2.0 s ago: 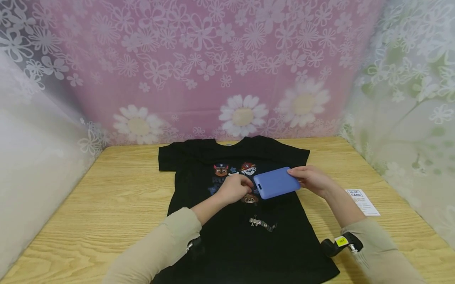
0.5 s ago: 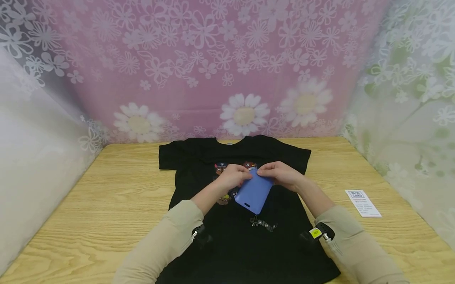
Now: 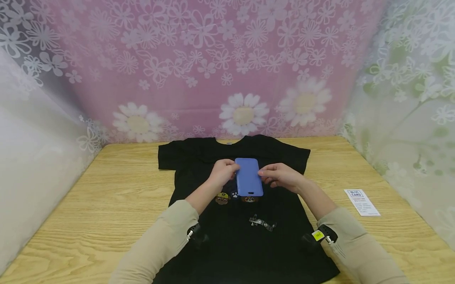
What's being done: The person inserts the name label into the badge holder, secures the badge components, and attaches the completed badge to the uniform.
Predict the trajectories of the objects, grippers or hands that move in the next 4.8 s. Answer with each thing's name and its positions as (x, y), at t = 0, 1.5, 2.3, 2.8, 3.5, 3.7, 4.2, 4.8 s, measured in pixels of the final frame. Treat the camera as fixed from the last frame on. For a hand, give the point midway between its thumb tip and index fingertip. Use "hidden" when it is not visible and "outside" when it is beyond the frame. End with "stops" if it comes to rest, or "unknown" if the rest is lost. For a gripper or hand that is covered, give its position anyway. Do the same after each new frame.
blue badge holder frame with clear window: (249, 177) (246, 170) (245, 169) (246, 171) (245, 170) (245, 170) (243, 169) (241, 168)
solid blue badge holder back cover: (249, 177) (246, 170) stops
left hand: (244, 168) (237, 166) (237, 167) (236, 171) (235, 171) stops

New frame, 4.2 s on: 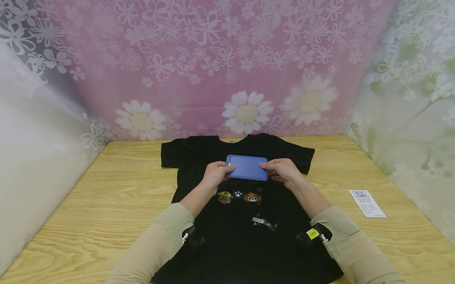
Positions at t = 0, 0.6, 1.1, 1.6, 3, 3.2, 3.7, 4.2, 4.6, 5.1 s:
solid blue badge holder back cover: (249, 168) (249, 168) (249, 167) (249, 168) (253, 167) (253, 167) (255, 168) (258, 168) (263, 168) (283, 168)
left hand: (237, 168) (237, 168) (237, 168) (235, 167) (233, 165) (233, 166) (234, 166) (234, 166) (232, 166) (229, 163)
right hand: (266, 166) (266, 166) (265, 165) (265, 165) (268, 164) (268, 164) (270, 165) (272, 164) (277, 164) (298, 165)

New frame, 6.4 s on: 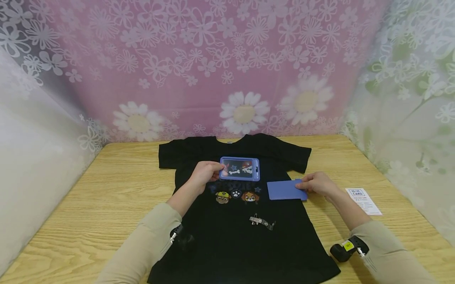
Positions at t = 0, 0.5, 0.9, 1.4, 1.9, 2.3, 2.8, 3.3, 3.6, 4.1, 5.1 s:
white printed name label card: (364, 201) (364, 201) (364, 201) (364, 201) (364, 201) (366, 203) (366, 203) (365, 201) (365, 204) (356, 199) (331, 169)
right hand: (302, 187) (304, 180) (316, 176) (349, 178) (363, 188) (363, 192) (362, 194) (361, 190) (363, 192) (360, 186) (348, 165)

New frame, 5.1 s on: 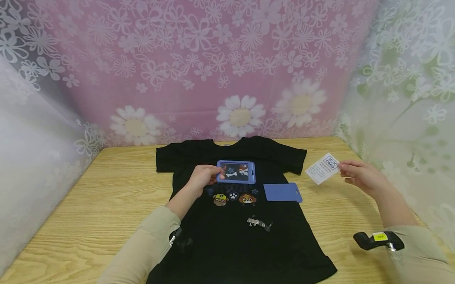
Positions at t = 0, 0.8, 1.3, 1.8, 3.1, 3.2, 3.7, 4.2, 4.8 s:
white printed name label card: (323, 169) (283, 160) (258, 162) (252, 167) (238, 170) (237, 171) (235, 171) stops
right hand: (342, 166) (303, 162) (276, 164) (269, 171) (256, 175) (255, 175) (254, 176) (260, 168) (281, 172)

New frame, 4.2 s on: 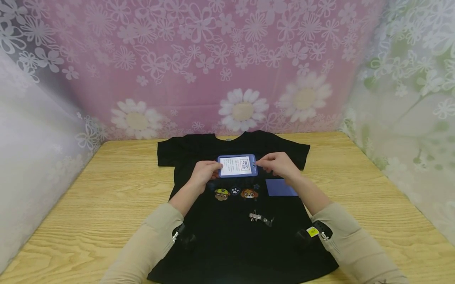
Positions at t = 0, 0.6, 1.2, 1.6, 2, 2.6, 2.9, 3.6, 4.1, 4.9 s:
solid blue badge holder back cover: (284, 188) (284, 188) (284, 188) (284, 188) (284, 188) (285, 189) (286, 188) (288, 182) (279, 169) (271, 171)
right hand: (263, 164) (284, 168) (298, 172) (300, 177) (297, 181) (296, 186) (298, 184) (303, 175) (294, 163) (286, 162)

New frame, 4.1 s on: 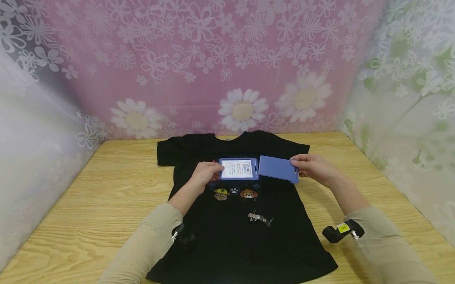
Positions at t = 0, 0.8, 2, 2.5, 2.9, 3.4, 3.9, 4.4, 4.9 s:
solid blue badge holder back cover: (279, 169) (271, 170) (271, 173) (270, 173) (269, 172) (267, 173) (263, 173) (259, 172) (255, 171)
right hand: (294, 163) (286, 162) (284, 164) (283, 166) (282, 165) (280, 166) (276, 166) (273, 164) (268, 164)

